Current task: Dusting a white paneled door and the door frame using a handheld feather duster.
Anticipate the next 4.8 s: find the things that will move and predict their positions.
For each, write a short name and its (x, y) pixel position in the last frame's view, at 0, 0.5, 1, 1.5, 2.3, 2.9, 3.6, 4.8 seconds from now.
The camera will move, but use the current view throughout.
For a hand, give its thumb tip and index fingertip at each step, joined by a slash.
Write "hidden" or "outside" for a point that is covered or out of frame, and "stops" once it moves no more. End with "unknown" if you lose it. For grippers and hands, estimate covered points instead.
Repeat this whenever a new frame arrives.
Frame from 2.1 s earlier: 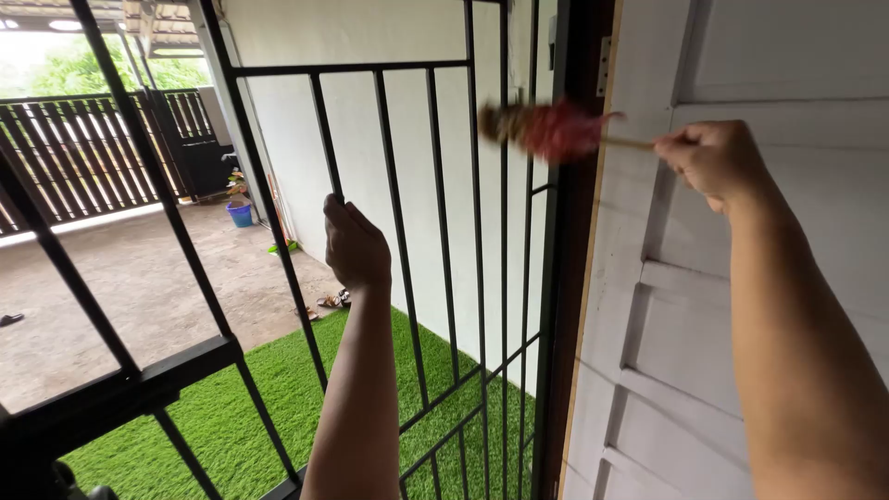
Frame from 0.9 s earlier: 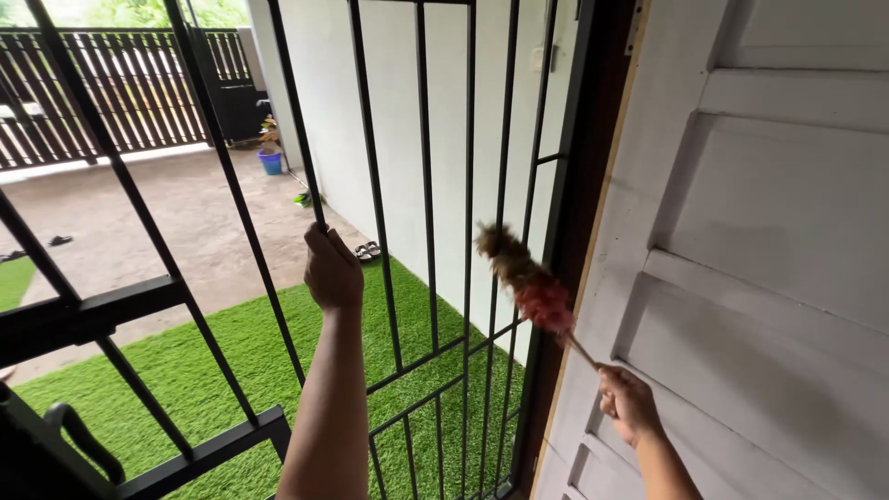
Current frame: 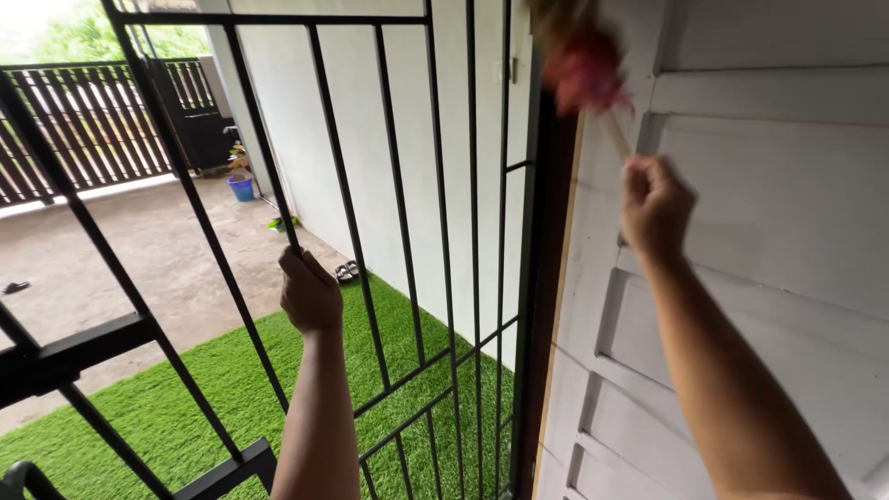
multicolored feather duster: (583, 67) (557, 164) (537, 345) (526, 319) (523, 255) (497, 358) hidden (484, 190)
right hand: (627, 165)/(631, 166) (608, 215)/(612, 214) (584, 395)/(586, 396) (571, 361)/(578, 371) (566, 342)/(566, 343) (554, 392)/(561, 400) (623, 20)/(627, 34) (596, 205)/(594, 204)

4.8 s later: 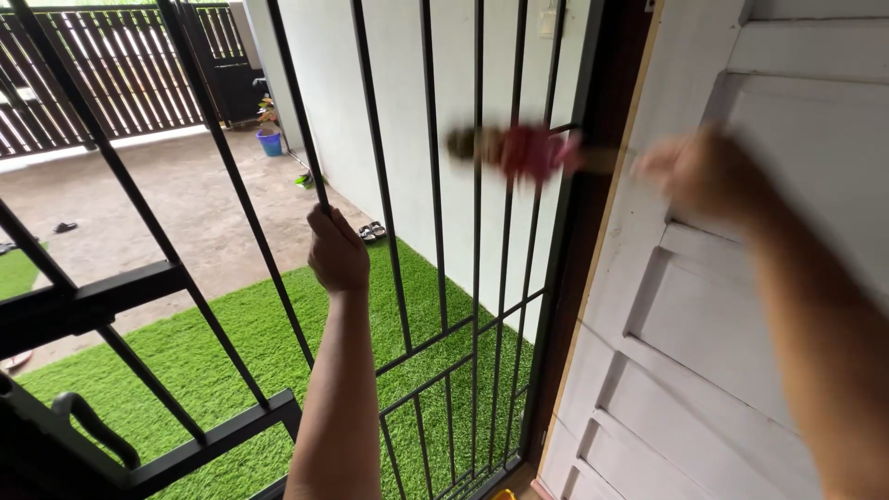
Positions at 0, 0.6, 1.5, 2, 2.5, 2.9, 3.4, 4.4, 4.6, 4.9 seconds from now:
multicolored feather duster: (528, 150) (545, 236) (536, 353) (512, 343) (516, 336) (538, 17) (493, 336) (443, 355) (481, 302) (513, 354)
left hand: (334, 210)/(324, 206) (341, 216)/(331, 211) (337, 215)/(329, 211) (340, 217)/(333, 215) (341, 214)/(337, 215) (345, 213)/(344, 218) (358, 209)/(361, 215) (357, 212)/(366, 224) stops
right hand: (652, 171)/(649, 170) (616, 314)/(618, 314) (598, 414)/(600, 421) (573, 435)/(573, 434) (594, 378)/(598, 381) (662, 104)/(679, 113) (569, 368)/(575, 374) (397, 442)/(395, 456) (419, 413)/(418, 425) (482, 430)/(480, 447)

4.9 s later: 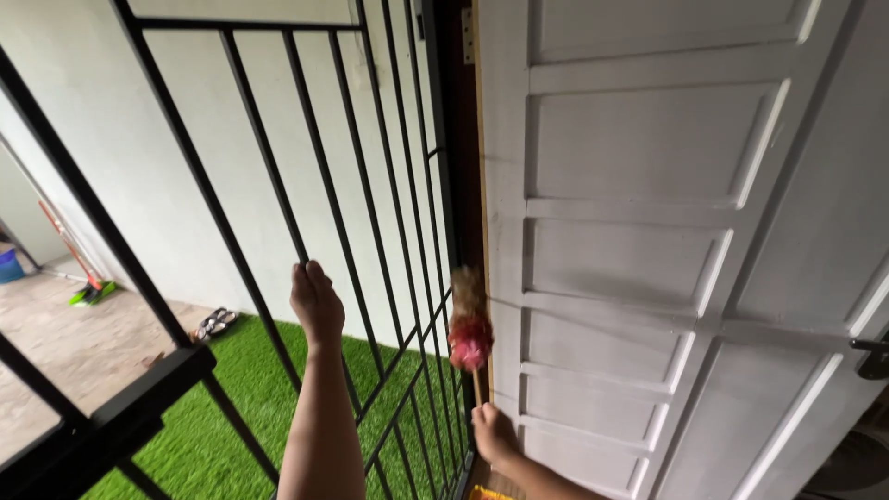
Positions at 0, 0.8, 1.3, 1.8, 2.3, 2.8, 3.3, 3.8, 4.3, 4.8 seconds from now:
multicolored feather duster: (469, 333) (589, 195) (602, 133) (591, 118) (616, 91) (628, 95) (660, 74) (724, 22) outside outside
left hand: (311, 262)/(321, 275) (304, 272)/(305, 283) (302, 281)/(303, 292) (312, 283)/(307, 290) (436, 243)/(423, 234) (426, 185)/(389, 170) (399, 187)/(401, 200) stops
right hand: (475, 405)/(478, 420) (655, 253)/(658, 251) (668, 198)/(675, 200) (658, 177)/(659, 181) (635, 182)/(636, 184) (677, 181)/(680, 184) (690, 170)/(693, 174) (662, 137)/(660, 139) (615, 103)/(614, 108) (569, 105)/(569, 109)

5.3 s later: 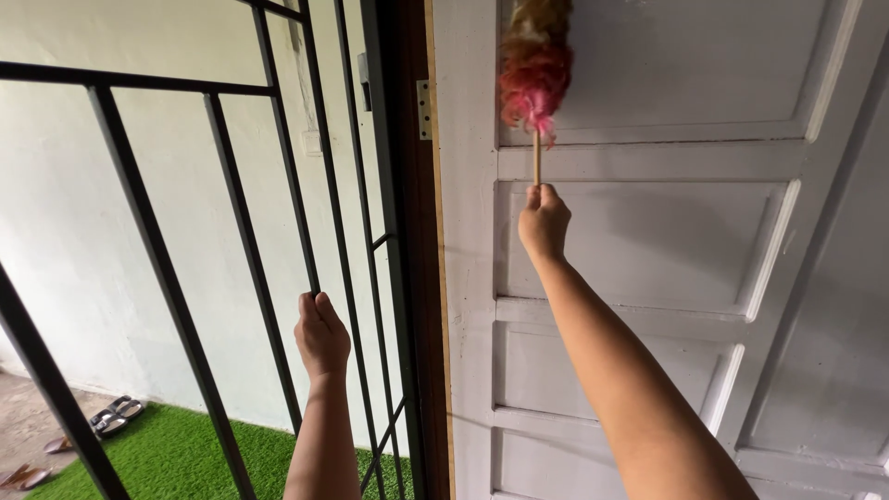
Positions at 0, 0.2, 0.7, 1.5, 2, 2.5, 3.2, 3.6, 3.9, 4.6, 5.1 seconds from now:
multicolored feather duster: (535, 69) (506, 59) outside outside outside outside (657, 14) (732, 20) (667, 62) (719, 108) (705, 117)
left hand: (321, 293)/(323, 310) (322, 292)/(325, 309) (322, 293)/(324, 309) (322, 295)/(324, 310) (320, 297)/(322, 308) (319, 300)/(319, 312) (318, 297)/(319, 311) (317, 299)/(317, 313) (322, 299)/(305, 296) (499, 256)/(453, 213) (496, 254)/(450, 217)
right hand: (530, 187)/(528, 193) (531, 172)/(532, 180) (535, 111)/(532, 116) (509, 114)/(507, 120) (619, 127)/(617, 122) (702, 115)/(700, 111) (721, 144)/(717, 144) (724, 165)/(721, 163) (697, 196)/(698, 199) (736, 254)/(736, 244) (732, 261)/(733, 251)

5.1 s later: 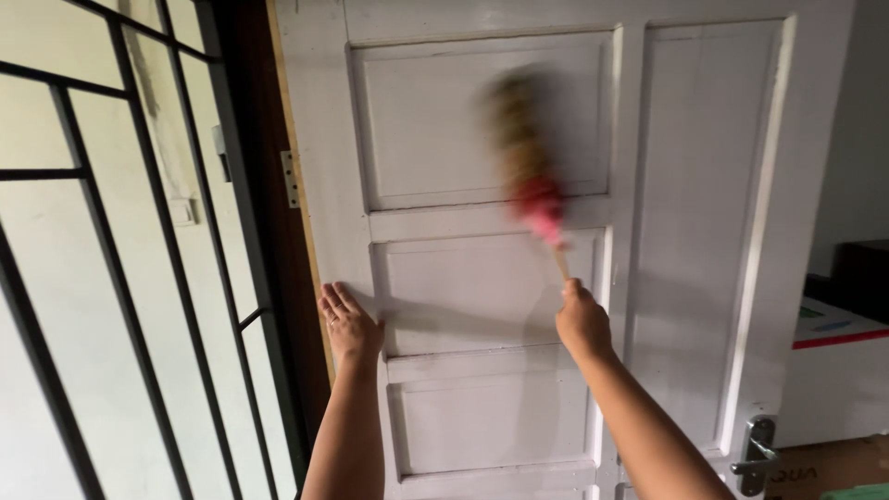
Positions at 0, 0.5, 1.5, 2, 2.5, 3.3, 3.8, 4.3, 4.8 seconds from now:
multicolored feather duster: (532, 183) (599, 148) (677, 75) (767, 76) (726, 132) (514, 237) (402, 283) (410, 313) (406, 347)
left hand: (382, 316)/(331, 285) (382, 321)/(331, 290) (516, 261)/(502, 215) (515, 252)/(493, 220) (514, 249)/(491, 216) (535, 311)/(530, 309) (394, 352)/(395, 355) (405, 394)/(402, 386) (393, 428)/(394, 433)
right hand: (574, 296)/(574, 287) (581, 271)/(585, 267) (681, 183)/(680, 179) (751, 184)/(748, 182) (719, 240)/(721, 237) (536, 343)/(536, 342) (535, 277)/(558, 246) (536, 280)/(555, 250) (546, 283)/(563, 257)

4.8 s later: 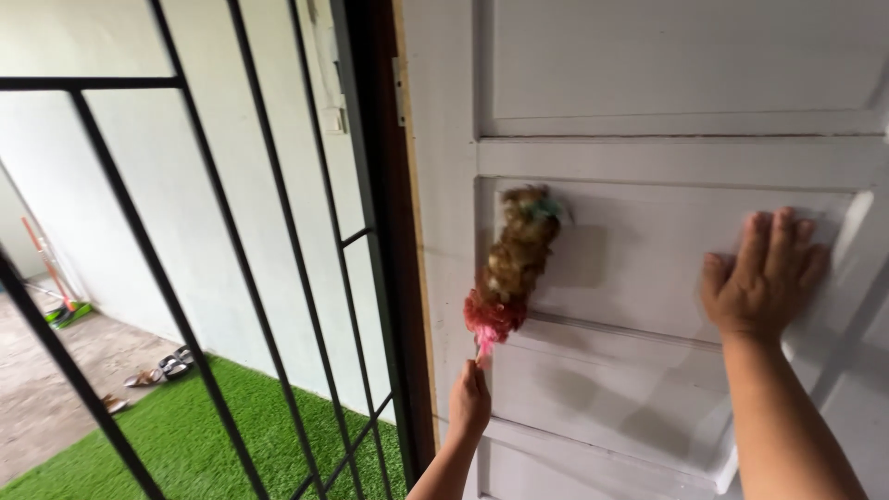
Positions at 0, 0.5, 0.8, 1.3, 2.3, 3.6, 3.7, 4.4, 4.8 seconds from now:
multicolored feather duster: (506, 287) (455, 279) (460, 290) (465, 299) (478, 246) (499, 244) (416, 221) (485, 228) (423, 233)
left hand: (475, 366)/(476, 370) (449, 354)/(454, 356) (442, 361)/(444, 347) (444, 370)/(451, 371) (439, 319)/(439, 325) (430, 311)/(429, 319) (425, 304)/(427, 314) (429, 303)/(429, 312) (417, 310)/(420, 317)
right hand: (710, 253)/(755, 220) (623, 258)/(656, 217) (526, 259)/(550, 209) (525, 262)/(554, 213) (521, 263)/(547, 220) (514, 265)/(540, 222) stops

